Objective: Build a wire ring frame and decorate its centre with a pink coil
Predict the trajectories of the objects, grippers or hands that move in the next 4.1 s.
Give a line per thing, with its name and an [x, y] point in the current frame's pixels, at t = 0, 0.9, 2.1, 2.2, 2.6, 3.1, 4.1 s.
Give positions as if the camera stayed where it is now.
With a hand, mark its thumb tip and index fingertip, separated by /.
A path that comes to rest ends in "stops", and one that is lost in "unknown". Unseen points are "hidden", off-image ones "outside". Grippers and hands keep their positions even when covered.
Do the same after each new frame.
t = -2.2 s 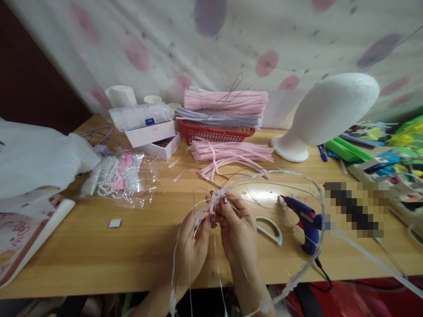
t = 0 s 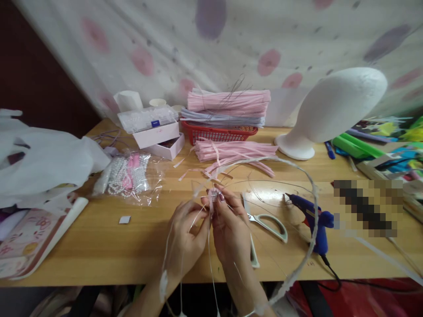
white wire ring frame with spokes: [225, 222] [211, 217] [212, 222] [206, 221] [211, 230] [220, 250] [216, 224]
pink pipe cleaner coil: [212, 199] [206, 199] [209, 213] [208, 213] [211, 224] [219, 249] [214, 216]
left hand: [210, 213]/[215, 221] [205, 193]/[206, 194] [209, 206]/[207, 208] [206, 206]/[206, 209] [210, 223]/[213, 225] [223, 242]/[228, 250] [218, 215]/[221, 221]
right hand: [217, 196]/[219, 189] [207, 201]/[208, 190] [221, 199]/[224, 192] [221, 200]/[221, 191] [219, 203]/[222, 193] [219, 209]/[229, 205] [219, 209]/[221, 207]

